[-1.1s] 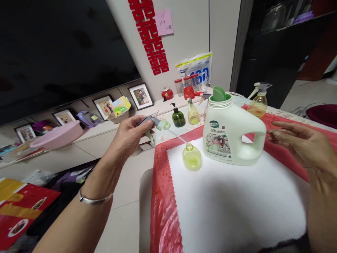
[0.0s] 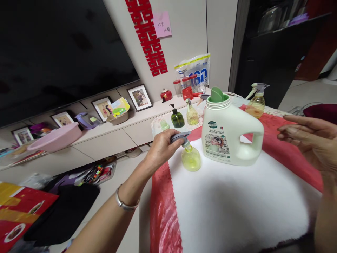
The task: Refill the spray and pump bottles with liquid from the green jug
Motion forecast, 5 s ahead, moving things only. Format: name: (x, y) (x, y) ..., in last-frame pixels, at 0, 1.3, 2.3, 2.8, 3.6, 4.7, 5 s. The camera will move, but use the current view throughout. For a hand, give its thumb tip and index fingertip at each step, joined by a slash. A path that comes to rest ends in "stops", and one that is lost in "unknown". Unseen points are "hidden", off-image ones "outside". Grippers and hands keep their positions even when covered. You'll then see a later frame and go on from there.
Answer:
round yellow bottle: (191, 159) (191, 159) (202, 178) stops
grey spray head with green trigger: (181, 138) (183, 142) (195, 158) (196, 160) (200, 156) (202, 154) (204, 156)
left hand: (183, 140)/(184, 139) (196, 170)/(189, 149) (212, 187)/(198, 164) stops
right hand: (285, 135)/(287, 118) (206, 165)/(199, 151) (202, 168)/(195, 158) (204, 169)/(198, 158) (201, 171)/(198, 162) (202, 168)/(210, 138) (202, 169)/(216, 143)

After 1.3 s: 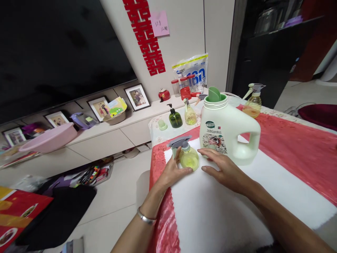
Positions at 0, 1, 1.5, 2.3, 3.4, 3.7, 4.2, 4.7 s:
round yellow bottle: (189, 160) (200, 178) (200, 179) (201, 178) (199, 178) (200, 178) (201, 176) (201, 174)
grey spray head with green trigger: (181, 142) (193, 159) (193, 160) (198, 156) (200, 154) (202, 156) (199, 158) (199, 158)
left hand: (194, 170)/(187, 150) (210, 187)/(196, 164) (211, 188)/(195, 164) (212, 188)/(196, 165) (212, 186)/(195, 166) (211, 186)/(195, 165) (202, 182)/(194, 160) (204, 169)/(195, 161)
right hand: (204, 165)/(197, 151) (200, 168)/(193, 158) (202, 170)/(195, 158) (199, 171)/(196, 162) (200, 168)/(208, 138) (200, 169)/(214, 143) (200, 169)/(212, 143) (203, 169)/(214, 148)

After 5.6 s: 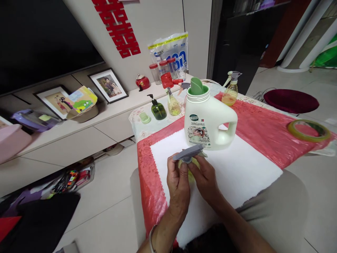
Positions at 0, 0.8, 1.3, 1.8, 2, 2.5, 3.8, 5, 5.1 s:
left hand: (184, 161)/(183, 154) (189, 162)/(183, 156) (186, 161)/(183, 157) (190, 162)/(182, 157) (185, 161)/(182, 157) (192, 164)/(182, 157) (182, 162)/(181, 157) stops

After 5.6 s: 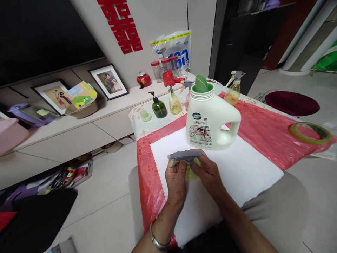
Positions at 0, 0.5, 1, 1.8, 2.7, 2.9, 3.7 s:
grey spray head with green trigger: (186, 155) (187, 155) (187, 155) (189, 155) (205, 147) (208, 147) (217, 143)
left hand: (186, 159)/(184, 153) (184, 160)/(184, 154) (182, 159)/(185, 159) (193, 177)/(188, 153) (194, 185)/(190, 155) (190, 183)/(194, 159) (205, 185)/(185, 156)
right hand: (191, 163)/(187, 154) (188, 165)/(187, 154) (187, 164)/(189, 156) (188, 166)/(187, 155) (202, 162)/(195, 153) (208, 161)/(196, 154) (197, 180)/(200, 153)

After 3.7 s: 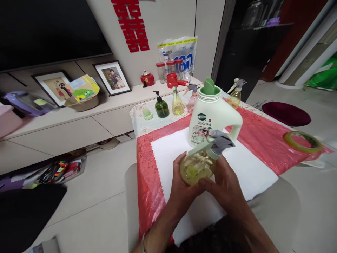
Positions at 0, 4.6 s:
pale green detergent jug: (213, 119) (212, 133)
round yellow bottle: (197, 167) (244, 109)
grey spray head with green trigger: (220, 143) (251, 92)
pink spray bottle: (193, 100) (198, 83)
left hand: (207, 182)/(187, 154) (204, 95)/(194, 83)
right hand: (199, 177)/(203, 151) (235, 138)/(223, 136)

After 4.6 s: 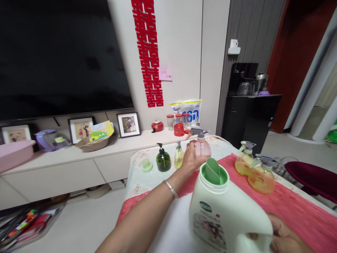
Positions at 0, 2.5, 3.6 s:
pale green detergent jug: (226, 218) (226, 235) (226, 235)
pink spray bottle: (202, 148) outside outside
right hand: (267, 245)/(245, 228) outside outside/(181, 241)

